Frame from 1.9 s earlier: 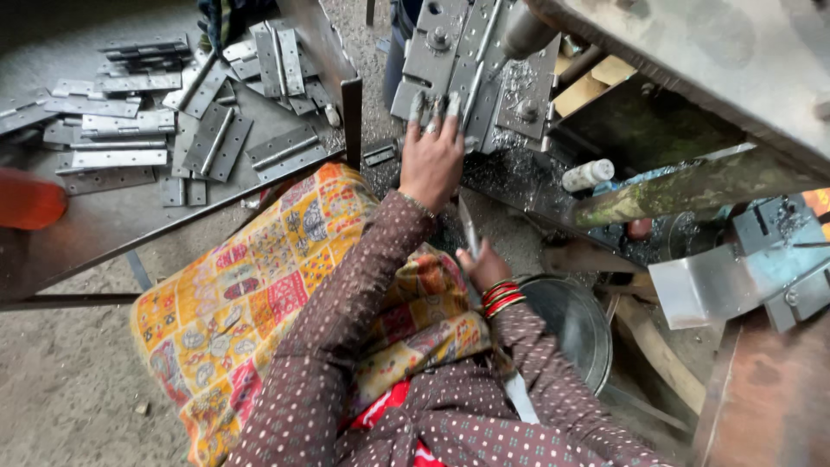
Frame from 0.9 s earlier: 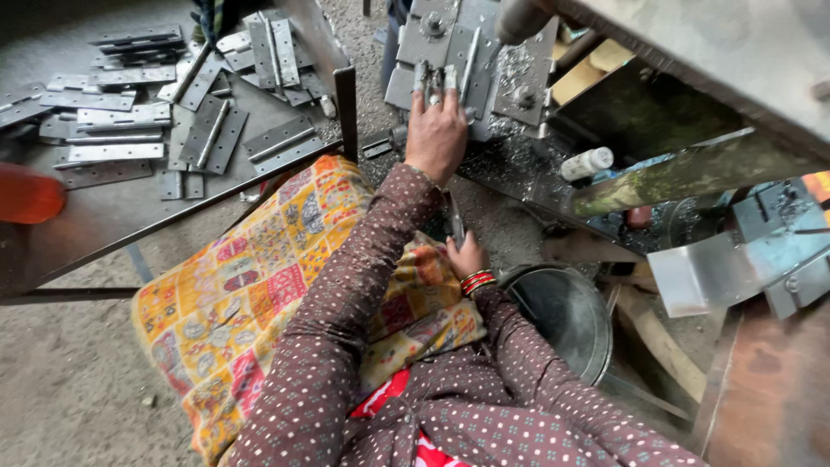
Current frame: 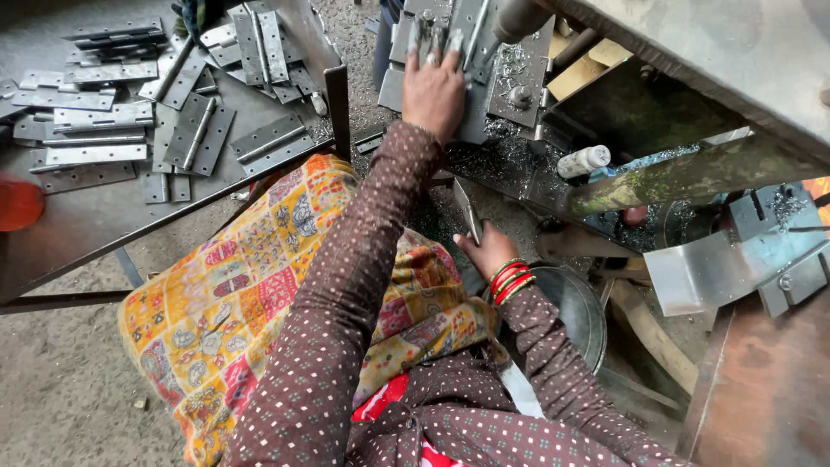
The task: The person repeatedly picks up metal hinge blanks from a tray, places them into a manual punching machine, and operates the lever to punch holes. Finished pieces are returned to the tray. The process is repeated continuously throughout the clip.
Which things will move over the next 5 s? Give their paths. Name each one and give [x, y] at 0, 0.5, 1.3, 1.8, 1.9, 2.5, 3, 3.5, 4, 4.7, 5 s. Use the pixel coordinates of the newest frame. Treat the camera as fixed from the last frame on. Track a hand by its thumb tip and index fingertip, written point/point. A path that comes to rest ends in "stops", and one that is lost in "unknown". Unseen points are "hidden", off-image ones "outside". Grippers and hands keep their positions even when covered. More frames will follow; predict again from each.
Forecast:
metal machine lever handle: [469, 217] [461, 230] [466, 216] [464, 212] [468, 211] [450, 225] [453, 222] [449, 231] [463, 228] [482, 242] [477, 241]
steel butt hinge: [476, 35] [475, 33] [464, 79] [451, 104] [466, 113] [464, 88] [467, 59] [470, 57] [472, 44] [474, 28] [474, 28]
left hand: [454, 82]/[462, 80] [448, 79]/[450, 80] [468, 116]/[465, 102] [450, 155]/[428, 108] [459, 157]/[447, 121] [457, 133]/[448, 114] [451, 112]/[445, 101] [459, 97]/[454, 87] [451, 86]/[453, 78] [238, 154]/[193, 134] [178, 160]/[131, 136]
right hand: [458, 245]/[478, 246] [451, 247]/[470, 246] [471, 226]/[490, 214] [471, 225]/[488, 214] [470, 227]/[486, 217] [444, 245]/[468, 232] [440, 239]/[455, 237] [443, 242]/[459, 242] [455, 249]/[470, 249] [486, 231]/[486, 232] [483, 229]/[483, 230]

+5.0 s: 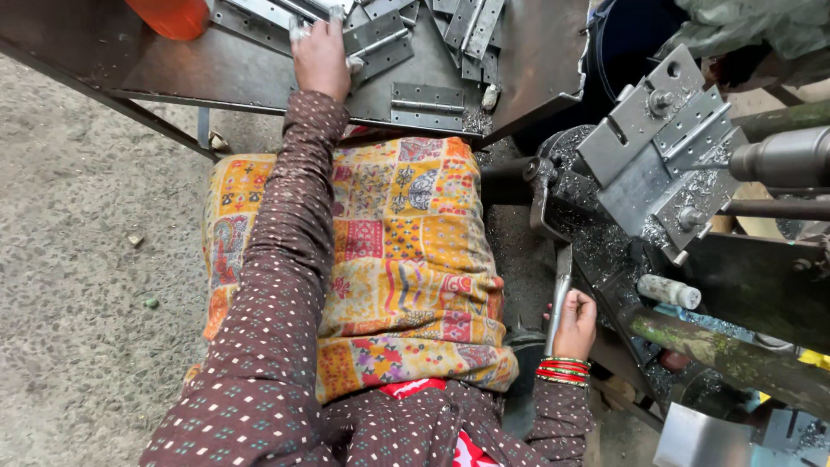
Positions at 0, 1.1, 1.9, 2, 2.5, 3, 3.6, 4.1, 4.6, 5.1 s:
metal machine lever handle: [559, 301] [564, 279] [522, 271] [529, 268] [520, 271] [530, 277] [528, 277] [561, 291] [564, 299] [568, 291]
steel butt hinge: [376, 47] [619, 197] [655, 182] [665, 178] [660, 165] [680, 154] [698, 145] [683, 165] [662, 245] [599, 166]
left hand: [353, 64]/[334, 19] [588, 206]/[583, 181] [622, 212]/[629, 192] [617, 215]/[623, 199] [621, 197]/[627, 181] [639, 186]/[648, 169] [655, 168]/[655, 161] [634, 201]/[636, 194] [649, 256]/[649, 233] [662, 198]/[666, 177]
right hand: [574, 296]/[568, 295] [564, 290]/[573, 291] [512, 277]/[529, 280] [511, 277]/[531, 279] [509, 278]/[522, 285] [517, 286]/[531, 292] [513, 288]/[533, 292] [577, 301]/[582, 299] [589, 302]/[597, 299] [587, 302]/[595, 300]

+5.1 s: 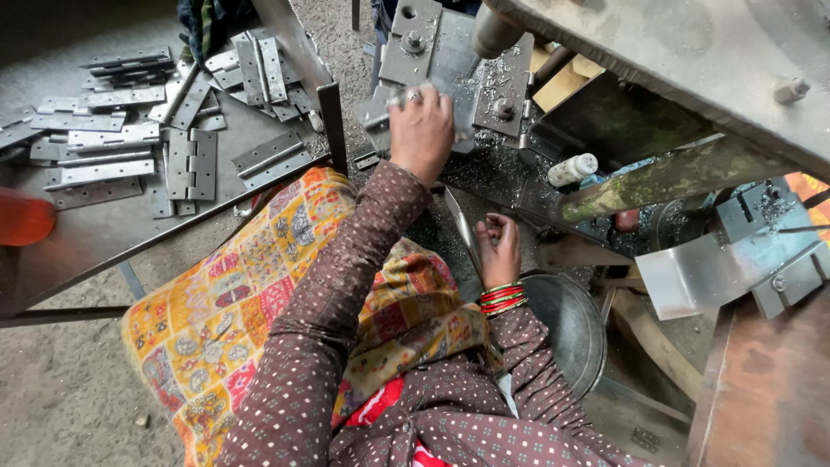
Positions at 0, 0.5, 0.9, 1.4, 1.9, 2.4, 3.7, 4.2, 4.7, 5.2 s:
metal machine lever handle: [463, 227] [462, 221] [459, 220] [445, 238] [455, 232] [465, 221] [461, 229] [469, 242] [469, 244] [463, 240]
steel butt hinge: [386, 119] [422, 106] [449, 123] [455, 102] [453, 81] [461, 67] [457, 48] stops
steel butt hinge: [192, 163] [192, 163] [192, 163] [192, 163] [192, 163] [192, 163] [192, 163] [185, 165] [188, 172] [217, 158]
left hand: [454, 110]/[443, 93] [448, 175]/[428, 132] [458, 163]/[434, 134] [447, 133]/[440, 114] [441, 118]/[442, 96] [450, 115]/[448, 106] [357, 146]/[353, 120] [184, 204]/[146, 190] [192, 203]/[174, 197] [199, 174]/[196, 159]
right hand: [480, 226]/[491, 220] [476, 230]/[490, 221] [468, 231]/[483, 222] [437, 251]/[458, 245] [448, 251]/[470, 241] [455, 252]/[479, 243] [466, 245]/[470, 247] [482, 228]/[485, 225] [477, 228]/[481, 228] [470, 229]/[477, 223]

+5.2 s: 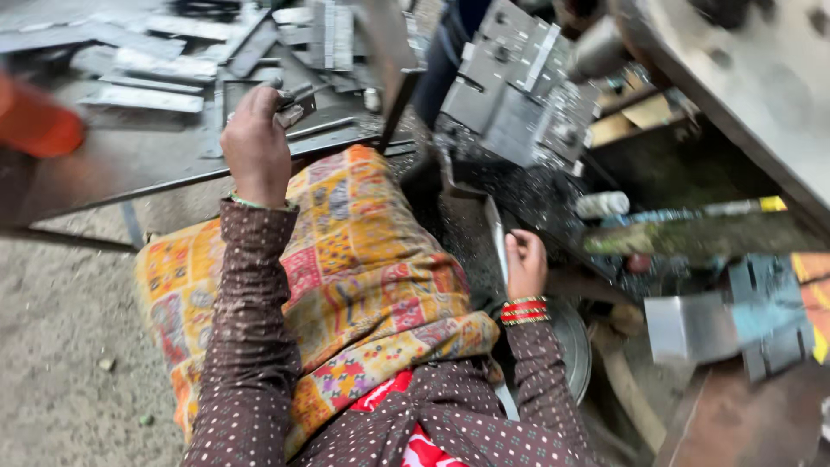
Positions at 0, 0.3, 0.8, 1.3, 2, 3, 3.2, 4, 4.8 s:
metal machine lever handle: [499, 246] [499, 232] [502, 224] [474, 232] [471, 240] [496, 228] [495, 227] [503, 232] [502, 233]
steel butt hinge: [293, 104] [487, 92] [518, 122] [531, 104] [526, 99] [549, 75] [545, 59] [538, 86] [488, 99]
left hand: [275, 115]/[278, 99] [477, 158]/[490, 145] [508, 153]/[512, 128] [513, 147]/[510, 128] [506, 138]/[507, 123] [534, 123]/[535, 104] [525, 98]/[518, 103] [517, 140]/[506, 143] [519, 131]/[520, 113]
right hand: [510, 238]/[516, 234] [508, 236]/[515, 234] [506, 236]/[519, 231] [458, 249]/[480, 244] [459, 254]/[479, 251] [479, 248]/[501, 247] [479, 248]/[501, 248] [517, 237]/[535, 230] [517, 236]/[534, 229]

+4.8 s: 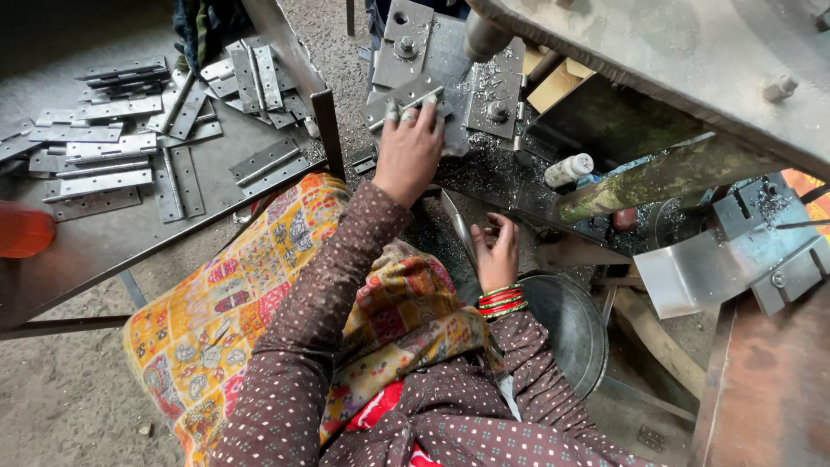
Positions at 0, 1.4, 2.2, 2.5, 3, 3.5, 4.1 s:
steel butt hinge: [405, 102] [447, 102] [450, 80] [446, 94] [449, 91] [456, 68] [457, 43]
left hand: [436, 127]/[432, 109] [437, 139]/[432, 120] [439, 131]/[432, 117] [434, 129]/[429, 115] [436, 132]/[434, 117] [440, 123]/[441, 106] [446, 103]/[448, 102]
right hand: [475, 227]/[492, 215] [442, 249]/[461, 238] [439, 254]/[451, 251] [444, 256]/[464, 247] [443, 256]/[462, 247] [438, 255]/[460, 241] [438, 252]/[455, 243]

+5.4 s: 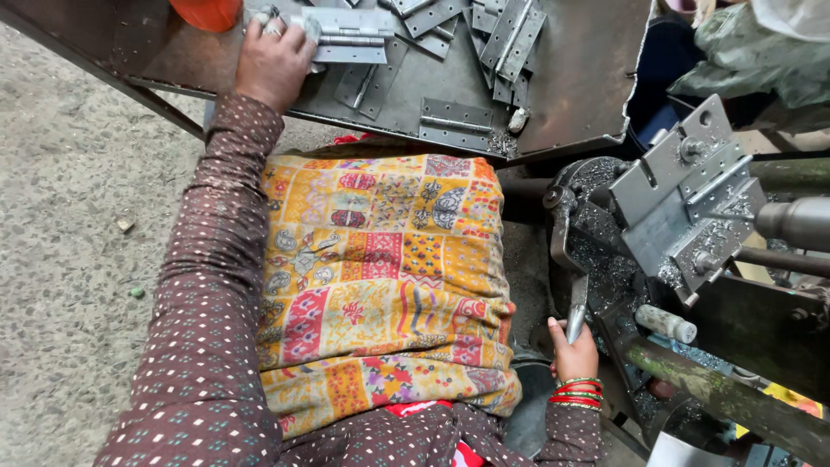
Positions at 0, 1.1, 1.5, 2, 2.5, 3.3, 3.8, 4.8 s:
metal machine lever handle: [576, 311] [563, 293] [566, 298] [570, 298] [567, 298] [620, 305] [620, 305] [608, 310]
steel butt hinge: [301, 29] [737, 248] [728, 273] [827, 285] [744, 254] [669, 354] [639, 352] [745, 346]
left hand: [303, 53]/[304, 43] [627, 238]/[657, 217] [617, 275]/[654, 237] [652, 272]/[690, 271] [618, 253]/[657, 242] [597, 292]/[631, 256] [560, 279]/[590, 251] [635, 299]/[660, 297]
right hand: [551, 319]/[558, 326] [544, 307]/[566, 310] [547, 309]/[569, 312] [547, 312]/[560, 319] [545, 312]/[564, 314] [591, 320]/[607, 322] [581, 318]/[598, 327] [592, 319]/[654, 322]

